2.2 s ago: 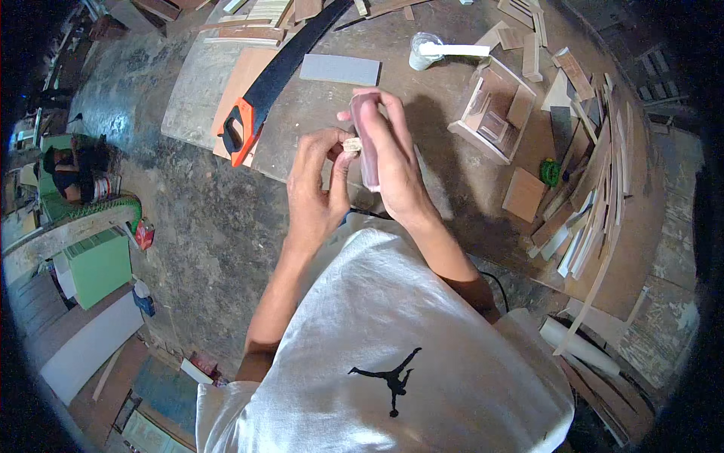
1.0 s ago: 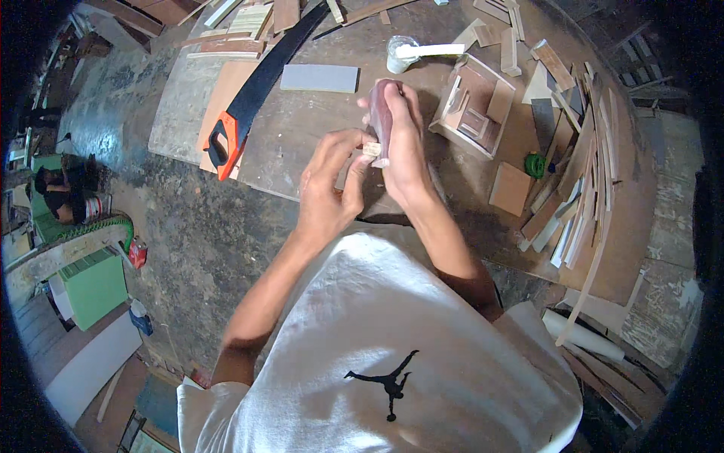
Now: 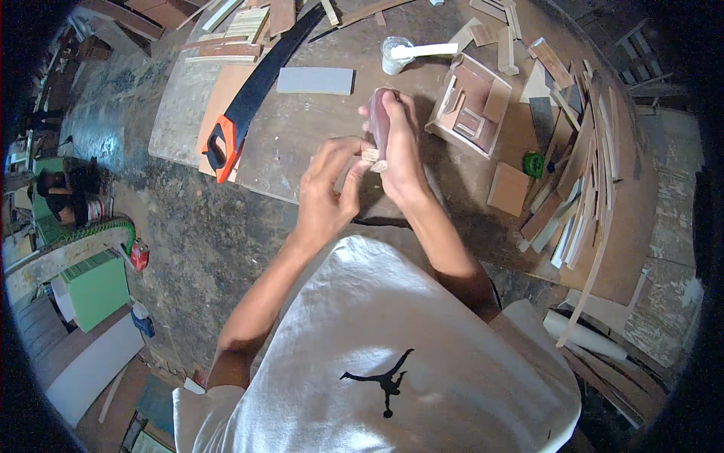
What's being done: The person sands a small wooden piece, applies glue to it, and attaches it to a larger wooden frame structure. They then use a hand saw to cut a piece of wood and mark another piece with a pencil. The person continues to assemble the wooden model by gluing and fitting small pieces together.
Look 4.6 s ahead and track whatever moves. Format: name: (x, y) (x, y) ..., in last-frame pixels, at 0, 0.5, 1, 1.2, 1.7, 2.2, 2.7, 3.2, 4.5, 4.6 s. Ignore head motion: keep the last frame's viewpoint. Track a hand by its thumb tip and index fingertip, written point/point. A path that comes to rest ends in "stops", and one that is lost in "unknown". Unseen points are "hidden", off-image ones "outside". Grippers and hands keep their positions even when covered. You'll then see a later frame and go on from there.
small pale wooden piece: (370, 155) (371, 151) (358, 146) (348, 142) (358, 147) (371, 160) (372, 147) (371, 148) (370, 133) (366, 128)
maroon sanding block: (380, 127) (383, 127) (419, 106) (409, 121) (374, 149) (382, 128) (383, 120) (384, 140) (396, 119) (399, 120)
left hand: (357, 162)/(361, 147) (357, 159)/(361, 144) (352, 154)/(362, 140) (340, 151)/(354, 137) (352, 157)/(347, 136) (361, 170)/(362, 151) (360, 159)/(359, 138) (365, 161)/(361, 137) (369, 150)/(370, 131) (365, 144)/(366, 125)
right hand: (390, 94)/(376, 95) (394, 93)/(383, 96) (440, 74)/(425, 72) (426, 88)/(412, 87) (381, 113)/(373, 106) (394, 93)/(381, 91) (393, 87)/(382, 89) (396, 105)/(384, 98) (411, 87)/(398, 81) (412, 89)/(401, 80)

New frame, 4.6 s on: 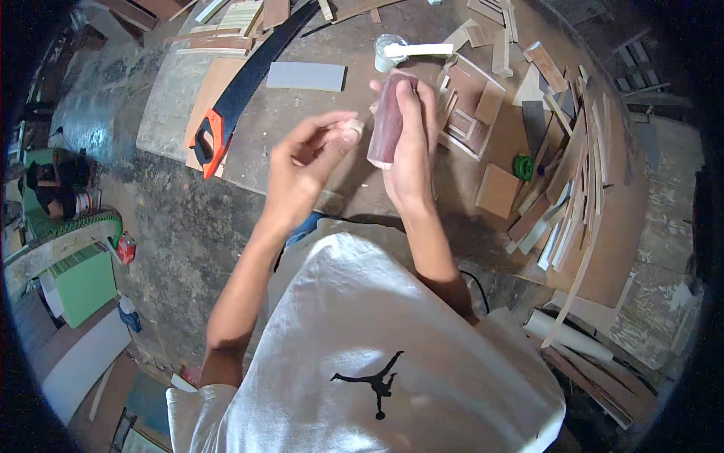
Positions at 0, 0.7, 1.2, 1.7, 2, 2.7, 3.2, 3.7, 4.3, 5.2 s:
small pale wooden piece: (354, 127) (364, 134) (370, 142) (366, 132) (370, 131) (379, 148) (378, 154) (374, 146) (379, 158) (385, 156)
maroon sanding block: (388, 119) (382, 132) (385, 133) (378, 154) (379, 155) (396, 136) (397, 135) (383, 152) (395, 141) (398, 143)
left hand: (353, 144)/(355, 124) (357, 146)/(357, 128) (360, 151)/(359, 135) (360, 150)/(359, 134) (364, 154)/(365, 133) (371, 166)/(371, 144) (369, 171)/(372, 153) (368, 168)/(368, 153) (370, 169)/(372, 155) (373, 168)/(376, 154)
right hand: (403, 89)/(392, 79) (389, 105)/(388, 80) (401, 100)/(389, 80) (391, 119)/(385, 97) (398, 118)/(392, 94) (411, 110)/(408, 81) (414, 100)/(410, 73) (405, 118)/(405, 84) (405, 122)/(407, 88) (406, 130)/(409, 92)

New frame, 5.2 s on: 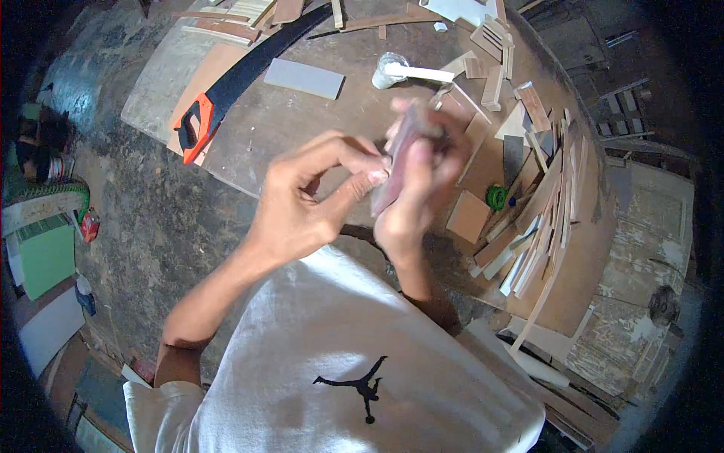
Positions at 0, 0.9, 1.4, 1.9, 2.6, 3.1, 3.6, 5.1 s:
small pale wooden piece: (386, 169) (388, 160) (389, 166) (396, 182) (397, 190) (387, 191) (332, 130) (325, 149)
maroon sanding block: (400, 159) (393, 172) (394, 181) (406, 189) (413, 190) (408, 188) (409, 173) (329, 163)
left hand: (372, 178)/(378, 165) (374, 181)/(379, 165) (377, 187)/(380, 172) (384, 193)/(390, 179) (378, 194)/(381, 185) (369, 196)/(370, 183) (308, 135)/(328, 124) (317, 153)/(322, 140)
right hand: (412, 147)/(420, 112) (413, 158)/(423, 122) (415, 174)/(432, 129) (421, 190)/(450, 140) (412, 200)/(451, 147) (410, 195)/(435, 149) (450, 167)/(445, 130) (375, 177)/(382, 181)

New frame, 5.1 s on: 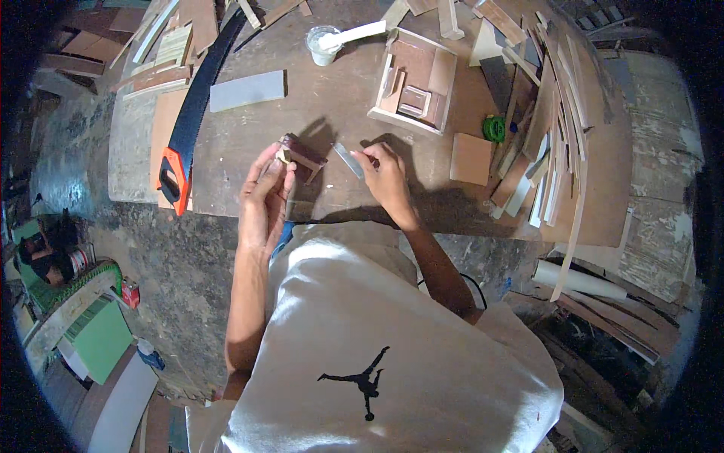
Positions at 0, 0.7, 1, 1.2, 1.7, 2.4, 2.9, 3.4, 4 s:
small pale wooden piece: (284, 155) (335, 68) (337, 66) (337, 67) (337, 71) (316, 81) (260, 100) (236, 120) (247, 123)
white glue-coated stick: (354, 34) (342, 40) (339, 37) (338, 39) (334, 41) (378, 25) (338, 92) (341, 103) (311, 122)
left hand: (277, 164)/(279, 147) (342, 78)/(338, 61) (343, 74)/(339, 60) (341, 75)/(338, 61) (340, 77)/(336, 62) (316, 91)/(315, 78) (248, 116)/(256, 90) (246, 136)/(235, 107) (247, 144)/(234, 117)
right hand: (353, 155)/(363, 156) (358, 45)/(360, 38) (358, 36)/(354, 35) (362, 36)/(349, 34) (349, 45)/(350, 46) (399, 32)/(388, 18) (384, 113)/(376, 97) (382, 125)/(377, 112) (363, 146)/(356, 125)

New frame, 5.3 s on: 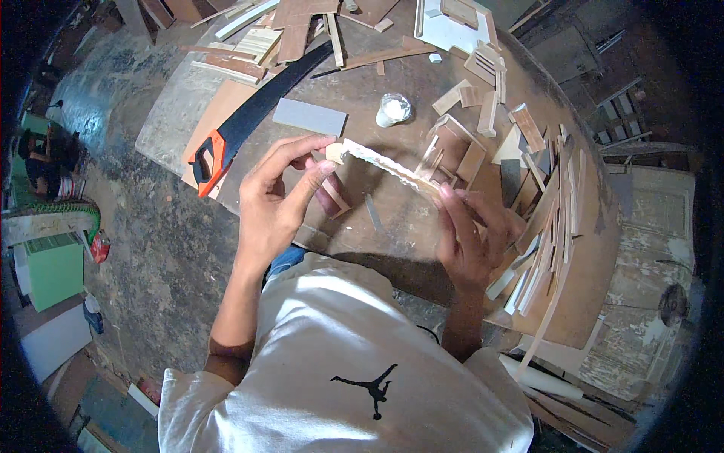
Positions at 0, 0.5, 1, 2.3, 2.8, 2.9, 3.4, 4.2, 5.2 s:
small pale wooden piece: (335, 153) (335, 155) (329, 158) (335, 158) (340, 161) (337, 162) (348, 161) (339, 151) (479, 141)
white glue-coated stick: (391, 169) (411, 179) (395, 169) (392, 175) (401, 176) (389, 174) (413, 166) (419, 110) hidden
left hand: (329, 173)/(328, 143) (328, 169)/(328, 142) (319, 173)/(315, 146) (327, 174)/(325, 147) (333, 175)/(332, 150) (335, 175)/(334, 150) (336, 174)/(339, 150) (329, 162)/(336, 144) (470, 142)/(476, 134)
right hand: (440, 210)/(442, 194) (448, 213)/(453, 207) (432, 205)/(440, 185) (430, 196)/(433, 181) (439, 198)/(441, 184) (441, 198)/(440, 184) (444, 191)/(444, 177) (452, 136)/(450, 121) (480, 191)/(482, 183)

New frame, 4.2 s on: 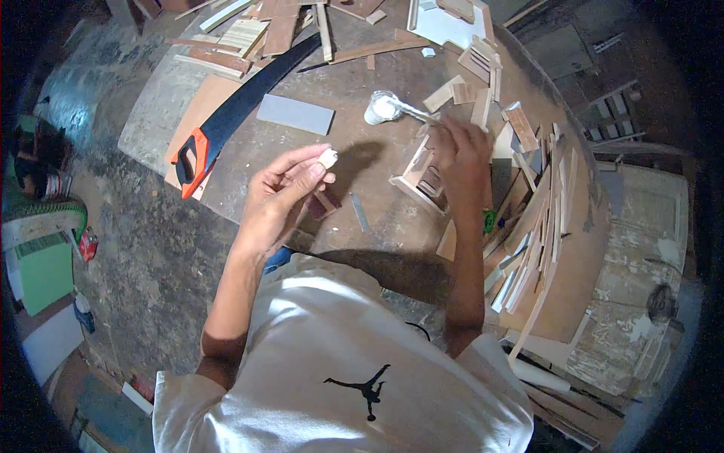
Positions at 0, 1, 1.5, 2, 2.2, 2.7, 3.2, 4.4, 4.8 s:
small pale wooden piece: (327, 157) (472, 144) (469, 148) stops
left hand: (316, 170)/(323, 149) (463, 145)/(470, 137) (464, 149)/(467, 142) (466, 153)/(465, 143) (465, 153)/(462, 143) (467, 155)/(462, 143) (471, 148)/(471, 143) stops
right hand: (445, 139)/(444, 124) (471, 192)/(473, 184) (460, 170)/(459, 164) (457, 169)/(457, 163) (456, 170)/(456, 164) (457, 171)/(457, 164) (460, 162)/(459, 158) stops

